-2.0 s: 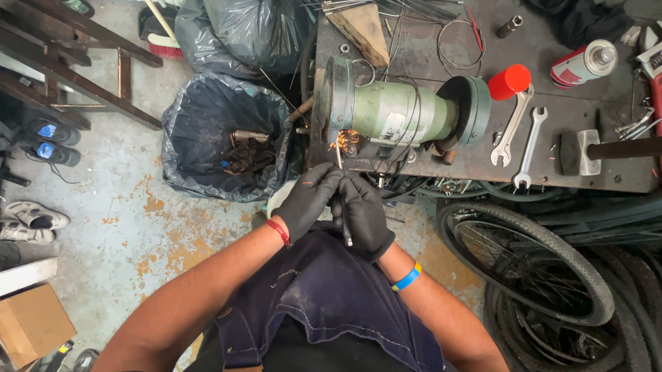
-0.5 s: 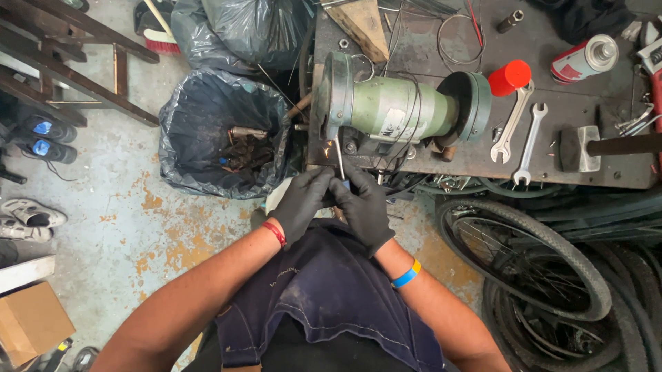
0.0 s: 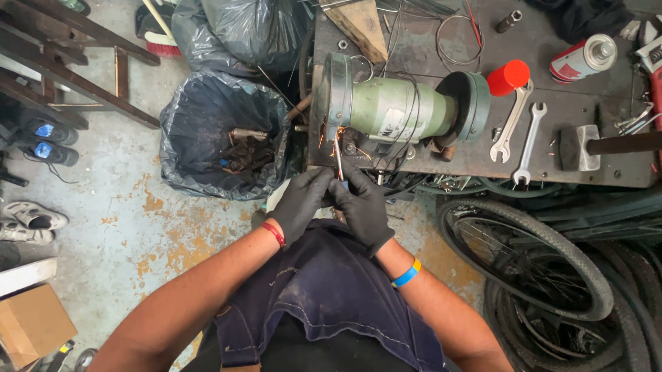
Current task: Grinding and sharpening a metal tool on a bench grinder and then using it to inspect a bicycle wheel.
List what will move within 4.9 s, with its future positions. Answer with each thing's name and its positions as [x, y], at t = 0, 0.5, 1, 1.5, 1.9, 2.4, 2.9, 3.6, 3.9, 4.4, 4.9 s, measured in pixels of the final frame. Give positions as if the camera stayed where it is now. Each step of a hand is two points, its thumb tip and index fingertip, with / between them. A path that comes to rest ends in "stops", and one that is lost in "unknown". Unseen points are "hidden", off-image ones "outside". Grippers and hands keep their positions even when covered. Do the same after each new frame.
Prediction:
blue-handled screwdriver: [344, 185] [345, 185] [344, 185] [339, 200] [333, 200] [328, 195] [327, 193] [329, 193] [330, 203] [323, 213] [329, 207]
left hand: [336, 170]/[340, 176] [335, 171]/[342, 180] [334, 170]/[341, 180] [328, 188]/[336, 194] [329, 187]/[336, 191] [325, 180]/[333, 177] [325, 177]/[330, 171] [332, 178]/[338, 178] [325, 196]/[329, 176] [335, 203]/[337, 190] [333, 173]/[333, 187]
right hand: [333, 176]/[336, 152] [333, 176]/[337, 154] [335, 175]/[338, 152] [332, 195]/[328, 179] [335, 189]/[328, 174] [329, 189]/[323, 174] [327, 187]/[321, 171] [330, 188]/[322, 174] [337, 196]/[333, 180] [329, 208]/[323, 197] [322, 189]/[319, 195]

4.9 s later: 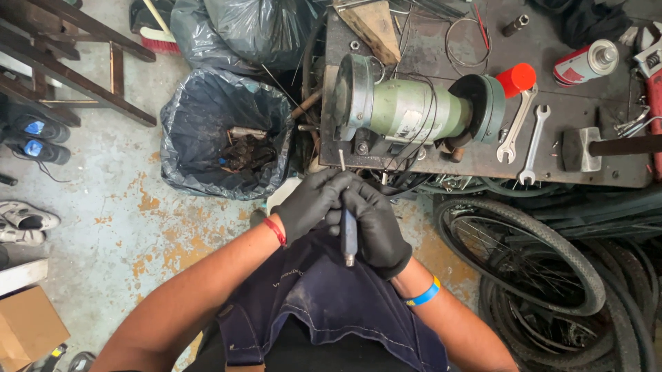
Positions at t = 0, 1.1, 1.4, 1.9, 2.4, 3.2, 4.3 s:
blue-handled screwdriver: [346, 208] [349, 187] [349, 189] [351, 208] [351, 200] [352, 189] [354, 188]
left hand: [351, 174]/[350, 188] [354, 158]/[357, 166] [354, 162]/[358, 169] [352, 176]/[355, 184] [351, 162]/[357, 170] [345, 153]/[350, 160] [350, 157]/[355, 162]
right hand: [340, 190]/[337, 196] [344, 168]/[338, 172] [345, 172]/[338, 173] [352, 188]/[339, 202] [342, 176]/[339, 190] [342, 172]/[336, 182] [350, 170]/[340, 182]

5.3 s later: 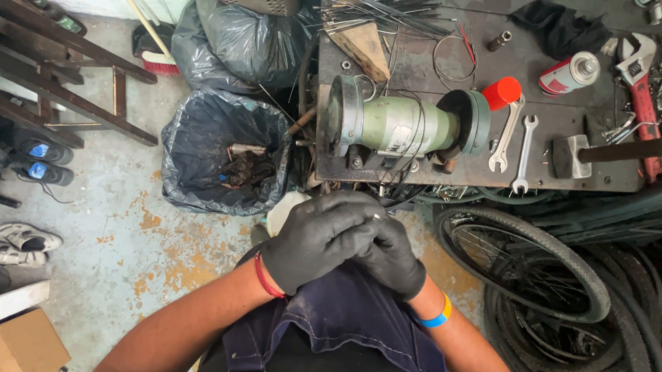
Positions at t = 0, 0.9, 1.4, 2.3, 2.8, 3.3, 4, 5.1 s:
blue-handled screwdriver: [364, 234] [353, 226] [349, 207] [351, 203] [352, 206] [350, 214] stops
left hand: [379, 218]/[378, 213] [354, 177]/[353, 191] [348, 172]/[352, 188] [348, 168]/[354, 180] [348, 172]/[353, 183] [354, 188]/[358, 202] [343, 175]/[348, 182] [345, 176]/[351, 185]
right hand: [346, 237]/[343, 236] [342, 204]/[337, 220] [337, 188]/[332, 205] [342, 181]/[335, 204] [343, 183]/[335, 207] [354, 198]/[342, 212] [338, 187]/[337, 198] [342, 187]/[337, 201]

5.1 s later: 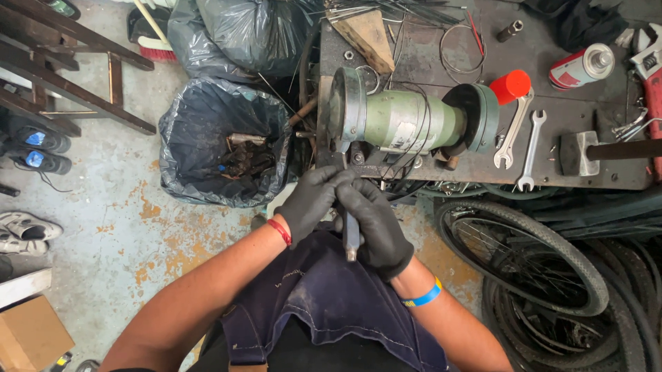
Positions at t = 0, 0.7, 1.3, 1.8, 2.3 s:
blue-handled screwdriver: [349, 208] [373, 224] [372, 235] [343, 222] [356, 241]
left hand: [347, 171]/[353, 181] [380, 202]/[382, 200] [379, 222]/[386, 208] [350, 217]/[355, 211] [362, 226]/[368, 236]
right hand: [345, 185]/[340, 199] [355, 222]/[358, 219] [358, 224]/[350, 217] [334, 243]/[337, 226] [382, 195]/[388, 166]

